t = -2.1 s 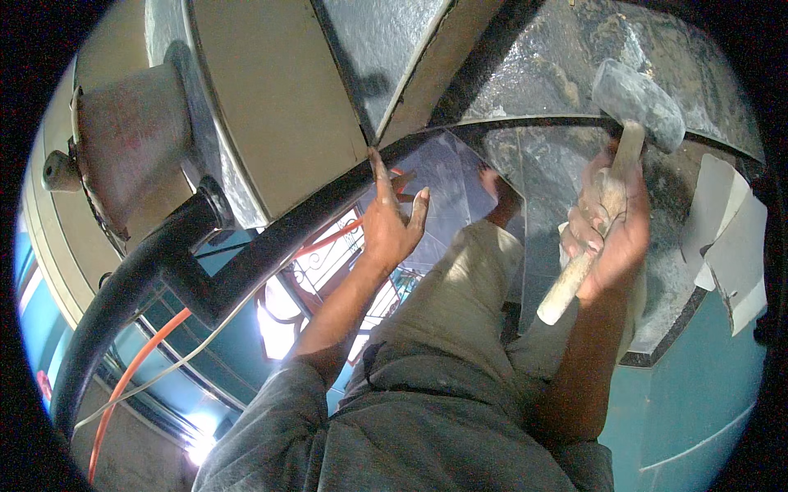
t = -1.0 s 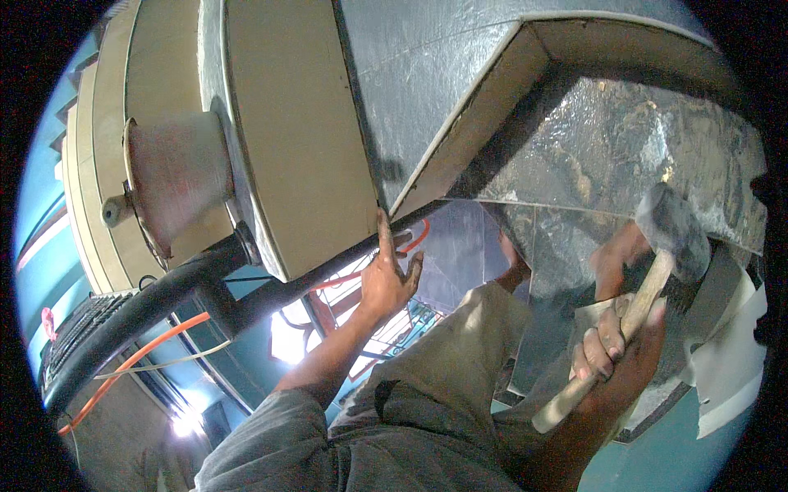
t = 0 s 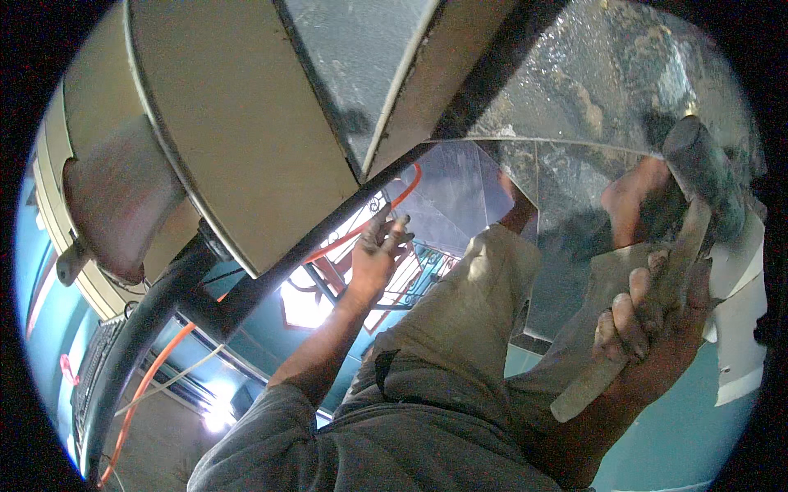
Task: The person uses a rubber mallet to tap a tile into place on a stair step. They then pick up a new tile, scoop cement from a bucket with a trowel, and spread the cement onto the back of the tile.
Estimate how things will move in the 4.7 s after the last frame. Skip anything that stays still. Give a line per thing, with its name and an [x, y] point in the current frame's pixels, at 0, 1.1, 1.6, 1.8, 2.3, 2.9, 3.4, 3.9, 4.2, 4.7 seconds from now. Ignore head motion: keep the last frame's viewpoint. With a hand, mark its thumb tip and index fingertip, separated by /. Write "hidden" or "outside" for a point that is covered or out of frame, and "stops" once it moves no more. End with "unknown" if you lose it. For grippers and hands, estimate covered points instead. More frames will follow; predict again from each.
rubber mallet with wooden handle: [696, 215] [652, 226] [643, 207] [655, 195] [631, 160] hidden [227, 15] outside outside [261, 9]
left hand: [401, 225]/[385, 205] [360, 195]/[373, 177] [410, 191]/[416, 170] [405, 93]/[369, 59] outside [419, 75]/[343, 55] [433, 85]/[347, 57] [422, 89]/[326, 64] [426, 92]/[333, 61] [413, 96]/[318, 69]
right hand: [700, 274]/[660, 255] [659, 260]/[618, 269] [643, 247]/[606, 237] [634, 230]/[608, 221] [615, 216]/[588, 218] [152, 32]/[243, 81] [201, 48]/[243, 25] [231, 24]/[271, 20] [218, 31]/[265, 22] [220, 38]/[270, 23]

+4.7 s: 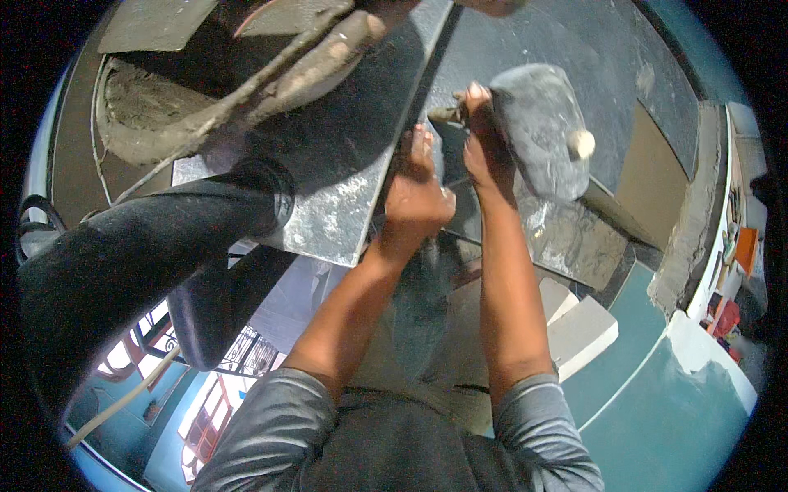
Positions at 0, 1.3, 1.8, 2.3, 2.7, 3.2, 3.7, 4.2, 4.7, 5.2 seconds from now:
rubber mallet with wooden handle: [517, 129] [603, 223] [540, 289] [531, 280] [537, 279] [535, 280] [539, 284] [579, 240] [518, 140] [520, 146]
left hand: [444, 188]/[427, 136] [447, 181]/[423, 132] [469, 129]/[442, 85] [512, 165]/[511, 117] unknown
right hand: [478, 89]/[470, 103] [568, 175]/[552, 194] [528, 273]/[516, 276] [517, 271]/[507, 268] [519, 269]/[510, 267] [521, 271]/[515, 271] [522, 276]/[518, 272] [548, 201]/[537, 207] [479, 99]/[463, 107] [479, 113]/[472, 124]

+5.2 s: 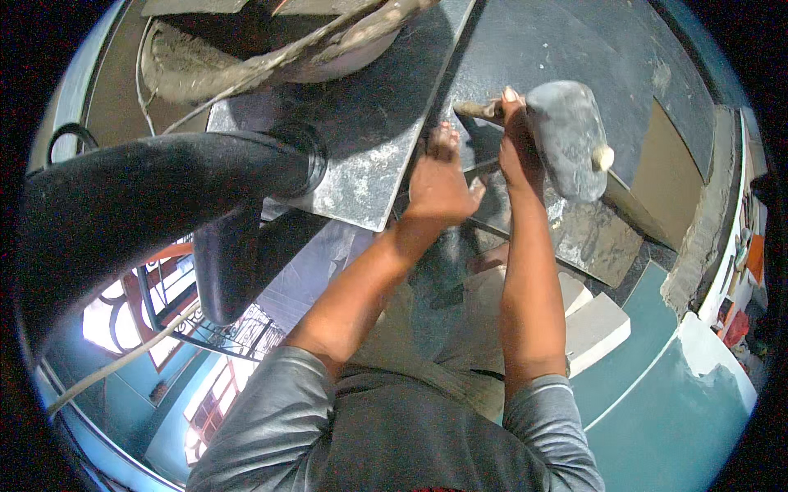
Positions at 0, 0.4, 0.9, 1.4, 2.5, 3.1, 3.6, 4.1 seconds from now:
rubber mallet with wooden handle: [542, 132] [538, 151] [545, 143] [540, 129] [576, 215] [557, 254] [540, 178] [552, 177]
left hand: [482, 181]/[452, 128] [480, 202]/[454, 149] [478, 202]/[457, 145] [479, 187]/[457, 128] [461, 170]/[454, 129] [455, 162]/[450, 122] [457, 166]/[446, 125] [449, 162]/[446, 124]
right hand: [503, 98]/[496, 109] [491, 119]/[486, 126] [500, 105]/[493, 112] [503, 100]/[495, 108] [557, 178]/[538, 167] [560, 236]/[542, 238] [544, 177]/[521, 174] [536, 169]/[526, 176]

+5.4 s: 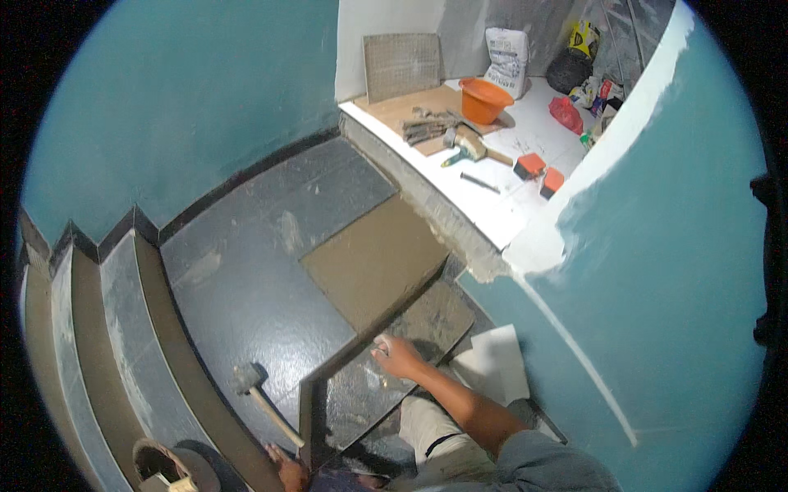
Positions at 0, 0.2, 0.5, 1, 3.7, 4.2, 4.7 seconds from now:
dark gray tile with beige gridded back: [403, 66] [403, 66] [403, 66] [403, 66] [396, 77] [428, 84] [425, 110]
left hand: [296, 456]/[275, 447] [309, 460]/[298, 456] [322, 449]/[311, 443] [263, 372]/[248, 365] unknown
right hand: [372, 355]/[377, 344] [397, 353]/[401, 344] [385, 376]/[388, 368] [436, 325]/[442, 319] [405, 53]/[419, 61] [437, 77]/[441, 81] [463, 86]/[462, 94]

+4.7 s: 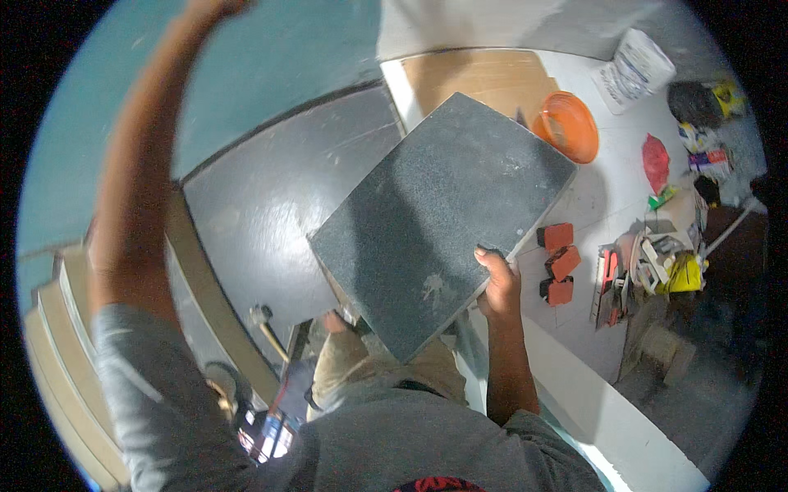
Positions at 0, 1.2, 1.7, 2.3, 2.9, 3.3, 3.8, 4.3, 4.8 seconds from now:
dark gray tile with beige gridded back: [437, 221] [258, 337] [260, 323] [238, 292] [215, 297] [214, 295] [214, 296] [214, 295] [218, 259]
left hand: outside [241, 305]/[267, 282] [273, 348]/[306, 315] [239, 344]/[250, 327] [231, 337]/[239, 328] [235, 331]/[242, 326] [236, 330]/[241, 327] [249, 333]/[259, 324] [242, 339]/[250, 331]
right hand: [480, 248]/[477, 246] [287, 279]/[307, 246] [308, 241]/[319, 245] [278, 242]/[295, 243] [231, 256]/[247, 252] [225, 249]/[242, 245] [216, 243]/[232, 237] [219, 247]/[234, 241] [230, 233]/[245, 232]

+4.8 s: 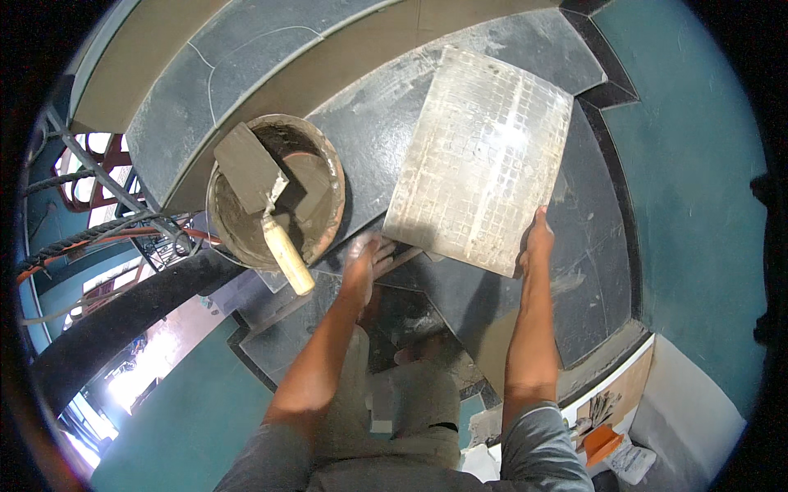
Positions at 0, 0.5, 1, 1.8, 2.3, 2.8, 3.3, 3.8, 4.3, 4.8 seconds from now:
dark gray tile with beige gridded back: [481, 160] [465, 136] [435, 117] stops
trowel with wooden handle: [267, 207] [267, 207] [267, 207] [451, 210] [492, 290] [411, 191] [393, 222] [343, 248] [315, 232] [478, 151]
cement-stained bucket: [276, 193] [276, 193] [276, 193] [273, 194] [296, 194] [329, 205] [322, 211] [319, 211] [319, 188] [284, 192]
left hand: [373, 235]/[378, 231] [319, 318]/[328, 314] [255, 274]/[296, 260] [268, 252]/[291, 227] [251, 233]/[275, 216] [294, 235]/[292, 217] [294, 247]/[292, 218] [281, 251]/[284, 217] [281, 240]/[297, 227] [245, 241]/[286, 220]
right hand: [542, 204]/[528, 210] [507, 193]/[490, 194] [413, 197]/[431, 190] [461, 265]/[483, 270] [501, 341]/[512, 333] [433, 199]/[441, 191] [388, 242]/[411, 240] [338, 264]/[346, 273] [323, 252]/[324, 264] [456, 213]/[468, 205]

